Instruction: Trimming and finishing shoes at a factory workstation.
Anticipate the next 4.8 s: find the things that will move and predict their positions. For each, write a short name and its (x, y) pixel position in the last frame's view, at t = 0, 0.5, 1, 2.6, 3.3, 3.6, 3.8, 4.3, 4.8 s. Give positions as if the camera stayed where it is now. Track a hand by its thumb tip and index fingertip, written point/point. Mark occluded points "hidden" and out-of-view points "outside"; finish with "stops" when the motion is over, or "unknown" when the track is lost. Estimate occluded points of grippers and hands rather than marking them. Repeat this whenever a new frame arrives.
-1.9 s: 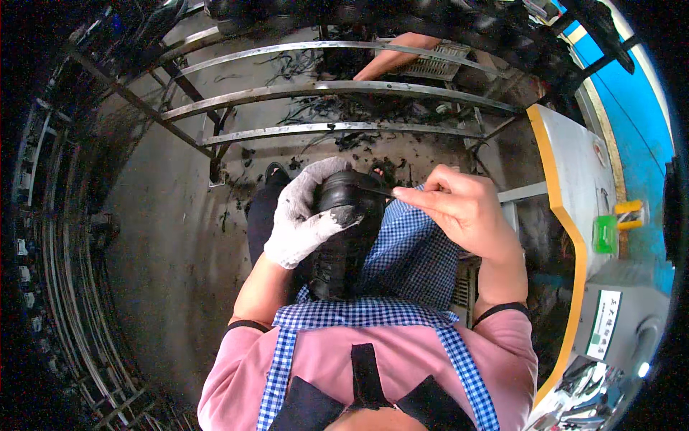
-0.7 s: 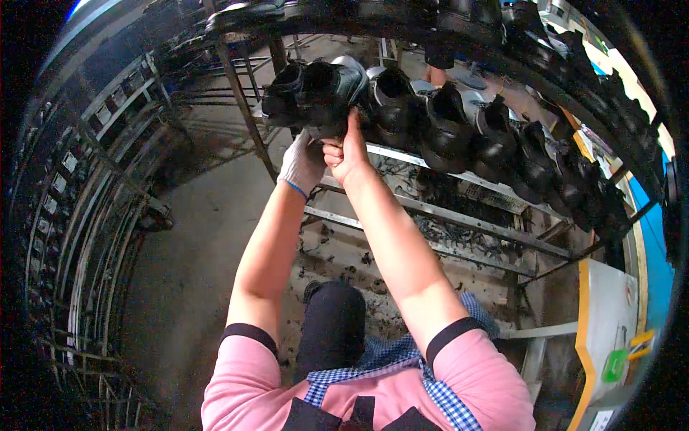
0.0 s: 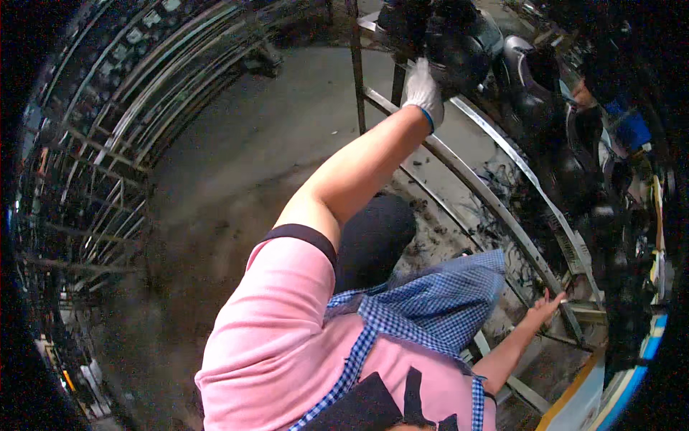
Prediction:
black leather shoe: (403, 24) (403, 24) hidden (100, 261) hidden hidden hidden (528, 122) (475, 101)
small trimming knife: (561, 301) (497, 237) hidden (339, 122) (363, 121) (371, 146) (402, 173) (452, 220) hidden
wheeled metal shoe rack: (517, 162) (417, 153) (378, 165) (251, 93) stops
left hand: (419, 55)/(439, 59) (322, 64)/(320, 56) (214, 131)/(217, 121) (129, 261)/(129, 258) unknown
right hand: (562, 293)/(553, 290) (488, 237)/(481, 242) (407, 193)/(401, 210) (333, 128)/(338, 137) (354, 131)/(349, 134) (376, 143)/(367, 145) (447, 173)/(436, 172) (447, 228)/(452, 227) (429, 192)/(437, 183)

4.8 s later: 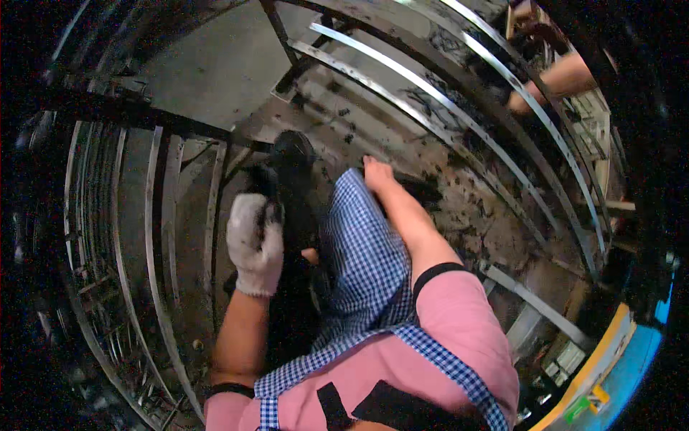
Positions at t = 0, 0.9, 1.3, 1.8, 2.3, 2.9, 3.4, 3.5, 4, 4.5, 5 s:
black leather shoe: (282, 183) (312, 189) (310, 177) (282, 153) (285, 150) (289, 141) (291, 153) (299, 150) (284, 162) (283, 158) (287, 200)
black leather shoe: (415, 190) (425, 208) (441, 222) hidden hidden hidden hidden hidden hidden hidden hidden
left hand: (265, 220)/(266, 197) (305, 205)/(300, 201) (290, 176)/(287, 170) (273, 128)/(271, 127) (277, 129)/(275, 124) (284, 121)/(283, 117) (287, 129)/(285, 121) (291, 127)/(289, 120) (280, 139)/(278, 133) (282, 136)/(282, 129) (245, 179)/(261, 170)
right hand: (360, 178)/(364, 157) (377, 192)/(377, 180) (421, 225)/(452, 199) unknown

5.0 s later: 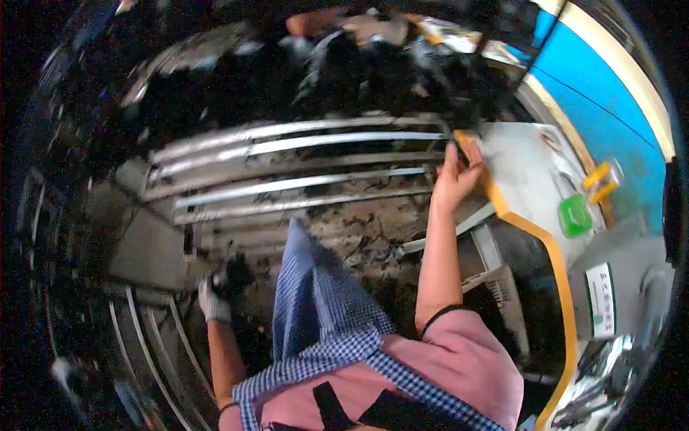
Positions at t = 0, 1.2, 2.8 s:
black leather shoe: (233, 277) (254, 292) (227, 278)
small trimming knife: (450, 136) (256, 279) hidden
left hand: (207, 276)/(212, 270) (254, 319)/(258, 298) (290, 324)/(282, 318)
right hand: (451, 148)/(471, 144) (258, 275)/(256, 271) (288, 287)/(278, 273)

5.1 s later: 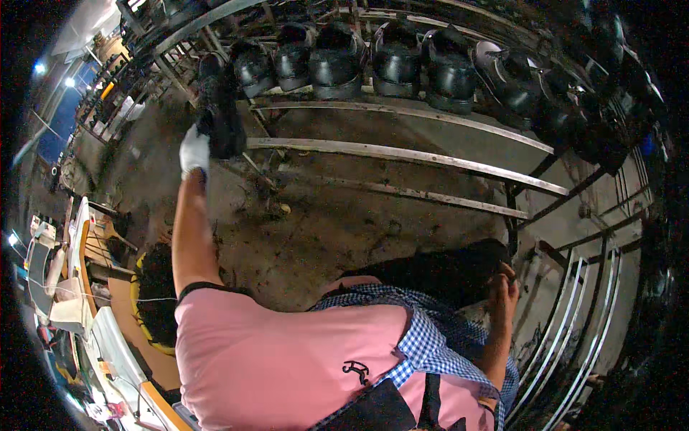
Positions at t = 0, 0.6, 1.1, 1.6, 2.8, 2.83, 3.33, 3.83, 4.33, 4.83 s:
black leather shoe: (221, 106) (215, 76) (215, 76) hidden hidden hidden hidden hidden hidden hidden
small trimming knife: hidden hidden hidden (581, 263) (388, 152) (392, 155) (520, 271) (533, 291) hidden hidden
wheeled metal shoe rack: (393, 113) (393, 113) (400, 115) (429, 126) (304, 153) (298, 152) (252, 128) (262, 113) (405, 137) (405, 137)
left hand: (205, 133)/(199, 126) (181, 83)/(179, 81) (423, 169)/(429, 138) (434, 172)/(435, 166) (391, 242)/(408, 230) (404, 235)/(417, 223) (339, 226)/(336, 221) (318, 225)/(313, 222) (420, 219)/(422, 212) (535, 320)/(539, 322)
right hand: (502, 277)/(502, 267) (534, 276)/(528, 271) (547, 282)/(538, 276) (582, 281)/(576, 274) (405, 163)/(408, 155) (401, 172)/(406, 160) (520, 274)/(517, 269) (530, 286)/(525, 282) (545, 314)/(545, 308) (527, 365)/(525, 354)

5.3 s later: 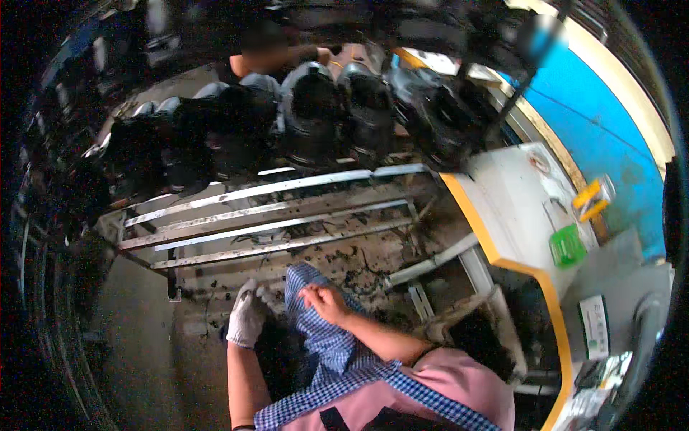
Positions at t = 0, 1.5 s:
left hand: (248, 293)/(256, 282) (269, 292)/(273, 279)
right hand: (306, 291)/(302, 299) (341, 256)/(339, 257)

